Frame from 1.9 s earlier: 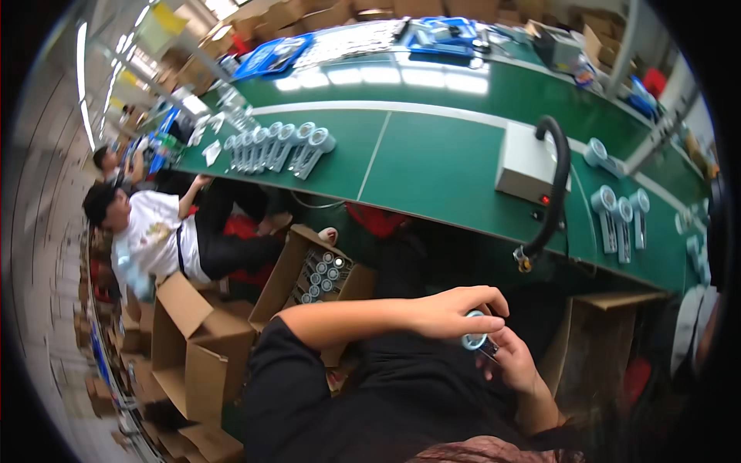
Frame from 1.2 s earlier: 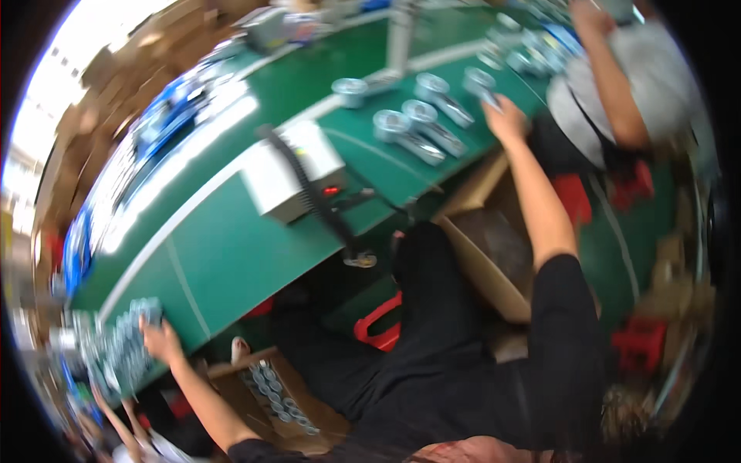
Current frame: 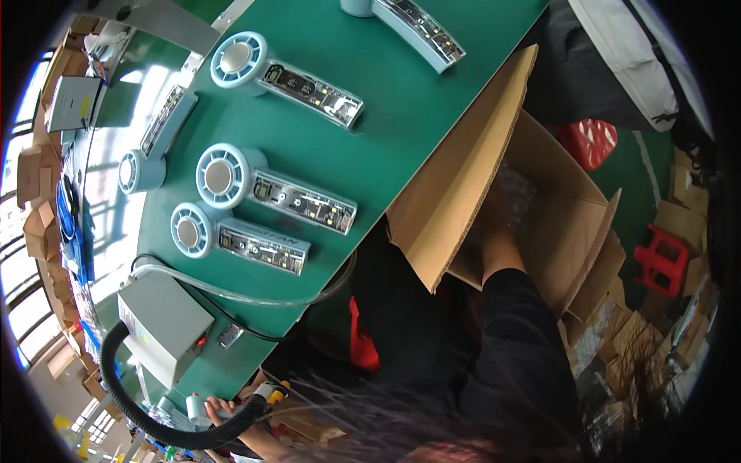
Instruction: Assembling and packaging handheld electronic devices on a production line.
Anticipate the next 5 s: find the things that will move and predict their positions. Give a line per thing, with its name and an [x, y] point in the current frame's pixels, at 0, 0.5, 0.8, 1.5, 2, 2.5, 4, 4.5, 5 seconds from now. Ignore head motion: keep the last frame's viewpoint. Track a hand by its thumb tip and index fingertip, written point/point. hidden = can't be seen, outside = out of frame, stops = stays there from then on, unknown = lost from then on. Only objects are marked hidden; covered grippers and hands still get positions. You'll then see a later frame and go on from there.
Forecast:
light blue handheld fan: [201, 409] [204, 410] [240, 412] [292, 376] outside outside [296, 412] [278, 455] outside
clear plastic cover: hidden hidden hidden [407, 287] hidden hidden [319, 278] [328, 412] [323, 458]
left hand: [207, 405]/[199, 397] [216, 403]/[213, 398] [242, 403]/[220, 398] [315, 329]/[281, 323] outside/[244, 460] outside [284, 376]/[286, 360] [268, 439]/[258, 424] outside/[238, 451]
right hand: [476, 190]/[481, 181] [475, 180]/[480, 176] [484, 173]/[486, 168] [403, 285]/[400, 257] [310, 283]/[310, 286] [310, 320]/[310, 314] [308, 264]/[304, 269] [323, 417]/[308, 399] [308, 462]/[302, 440]

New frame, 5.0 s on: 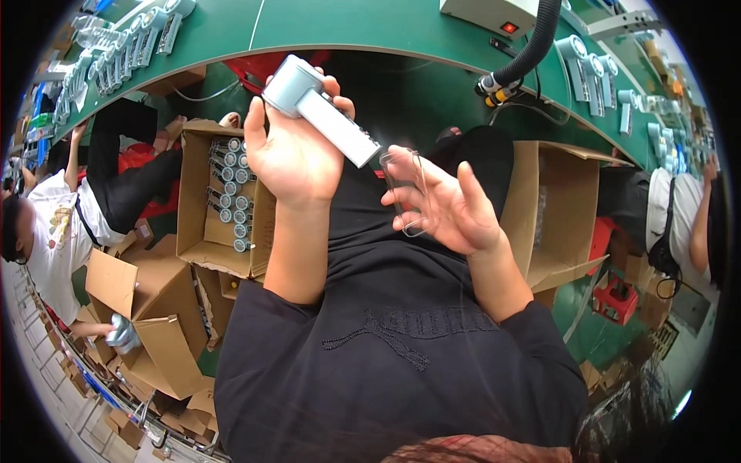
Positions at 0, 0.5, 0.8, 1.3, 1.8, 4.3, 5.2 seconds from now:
light blue handheld fan: [315, 106] [319, 105] [344, 107] [400, 192] [403, 283] [619, 110] [619, 110]
light blue handheld fan: [174, 23] [174, 23] [174, 23] [174, 23] [174, 23] [390, 132] [411, 123]
clear plastic cover: [405, 191] [396, 196] [402, 192] [434, 188] [483, 301] [620, 118] [620, 118]
left hand: [259, 102]/[295, 66] [259, 105]/[293, 64] [295, 100]/[312, 64] [374, 170]/[382, 164] [398, 248]/[421, 261] [399, 140]/[389, 125] [410, 96]/[419, 105]
right hand: [462, 156]/[394, 152] [486, 165]/[403, 137] [479, 151]/[405, 136] [470, 161]/[438, 156] [493, 325]/[461, 294] [531, 189]/[531, 192] [515, 209]/[516, 208]

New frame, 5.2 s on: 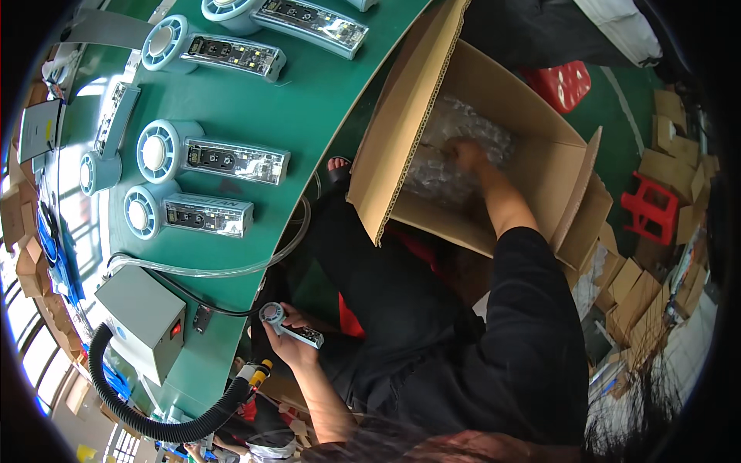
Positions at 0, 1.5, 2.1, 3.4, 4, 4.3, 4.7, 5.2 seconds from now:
light blue handheld fan: [289, 326] [288, 333] [285, 369] outside outside outside outside outside
clear plastic cover: hidden hidden [473, 127] [282, 306] [331, 403] [346, 438] [333, 426] [360, 449]
left hand: [264, 323]/[275, 304] [281, 321]/[287, 300] [267, 325]/[268, 303] outside/[259, 460] outside/[258, 454] outside/[258, 454] outside/[280, 459] [342, 451]/[338, 438]
right hand: [455, 142]/[455, 137] [439, 106]/[428, 105] [467, 108]/[454, 102] [274, 314]/[270, 300] [317, 401]/[313, 399] [330, 434]/[332, 433] [315, 421]/[323, 425] [338, 451]/[341, 437]

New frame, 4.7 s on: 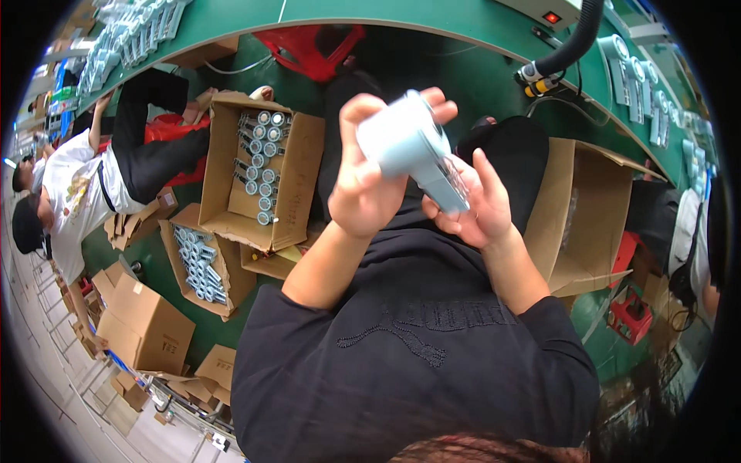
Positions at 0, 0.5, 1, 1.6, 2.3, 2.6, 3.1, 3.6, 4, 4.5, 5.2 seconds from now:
light blue handheld fan: [417, 156] [486, 240] [602, 422] [583, 264] [685, 166] hidden hidden hidden [671, 137] stops
light blue handheld fan: [178, 8] [178, 8] [178, 8] [178, 8] [178, 8] [178, 8] [178, 8] [182, 4] outside outside outside
bunch of light blue fans: [157, 18] [157, 18] [157, 18] [157, 18] [157, 18] [157, 18] [165, 18] [168, 15] outside outside outside
clear plastic cover: [455, 185] [437, 239] [433, 237] [429, 233] hidden hidden hidden hidden hidden hidden hidden
left hand: [355, 162]/[388, 105] [402, 225]/[414, 205] [418, 364]/[450, 344] [451, 199]/[468, 199] [208, 25]/[206, 26] [183, 20]/[153, 26] [187, 28]/[161, 28] [190, 18]/[167, 23] outside outside [214, 10]/[208, 10]
right hand: [467, 154]/[428, 173] [500, 200]/[440, 206] [499, 395]/[462, 360] [478, 221]/[460, 204] [620, 107]/[617, 99] [615, 136]/[613, 130] [632, 179]/[630, 175] [644, 203]/[644, 200] [615, 180]/[616, 177] [574, 164]/[573, 159] [567, 162]/[566, 159]

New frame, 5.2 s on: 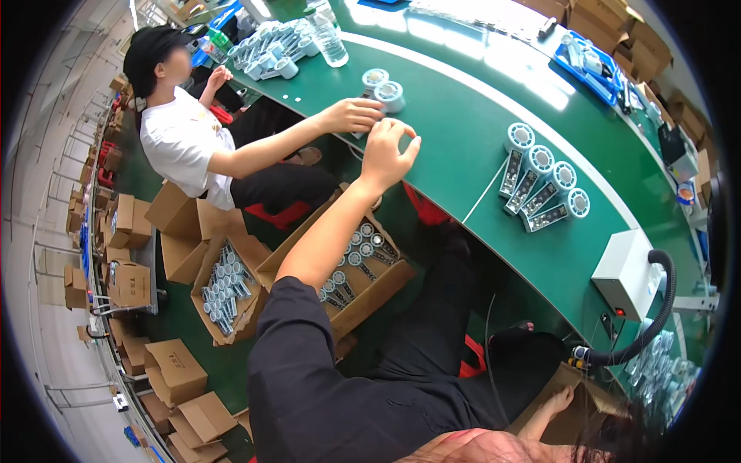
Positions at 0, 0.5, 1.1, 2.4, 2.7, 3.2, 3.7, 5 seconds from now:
light blue handheld fan: [558, 211] [558, 211] [558, 211] [574, 207] [571, 214] [522, 410] [490, 390] [502, 343]
pair of light blue fans: [380, 97] [413, 109] [426, 125] [461, 139] stops
clear plastic cover: hidden hidden hidden hidden [571, 411] [553, 351] [538, 321] [545, 335]
left hand: [416, 144]/[411, 139] [435, 110]/[423, 82] [456, 125]/[441, 94] [564, 220]/[561, 193] [569, 214]/[558, 194] [516, 373]/[548, 353] [480, 345]/[514, 337] [513, 325]/[515, 313]
right hand: [569, 388]/[569, 384] [555, 394]/[556, 391] [569, 416]/[571, 415] [569, 409]/[570, 402] [581, 415]/[585, 407] [562, 347]/[558, 342] [547, 314]/[541, 313] [537, 332]/[551, 322]

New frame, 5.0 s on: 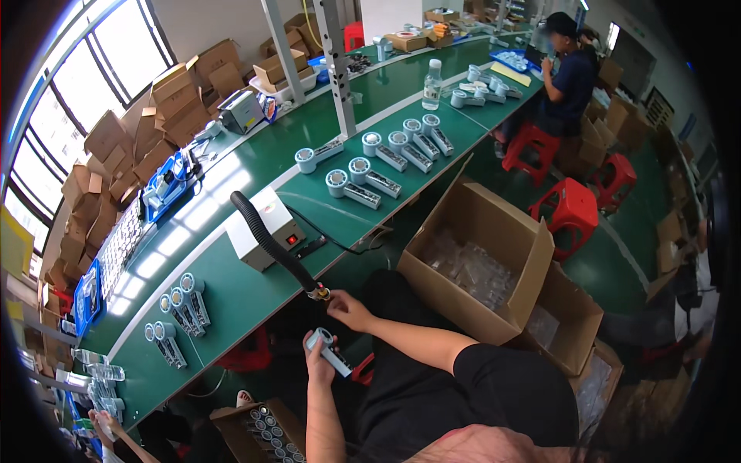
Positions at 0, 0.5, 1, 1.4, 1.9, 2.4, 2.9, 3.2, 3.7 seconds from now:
light blue handheld fan: [328, 351] [333, 319] [332, 322] [316, 341] [291, 383] [295, 362] [347, 376] [338, 400] [368, 439]
clear plastic cover: [337, 303] [355, 303] [352, 310] [341, 315] [326, 368] [328, 365] [342, 364] [358, 386] [391, 427]
left hand: [314, 339]/[312, 331] [332, 313]/[323, 307] [311, 308]/[317, 302] [290, 333]/[300, 324] [264, 378]/[267, 370] [261, 363]/[253, 358] [296, 376]/[309, 368] [302, 371]/[329, 381] [333, 434]/[362, 424]
right hand: [330, 313]/[325, 297] [352, 287]/[347, 290] [344, 293]/[343, 298] [340, 306]/[334, 316] [327, 363]/[326, 368] [329, 338]/[320, 351] [335, 333]/[328, 358] [339, 368]/[335, 373] [397, 438]/[379, 428]

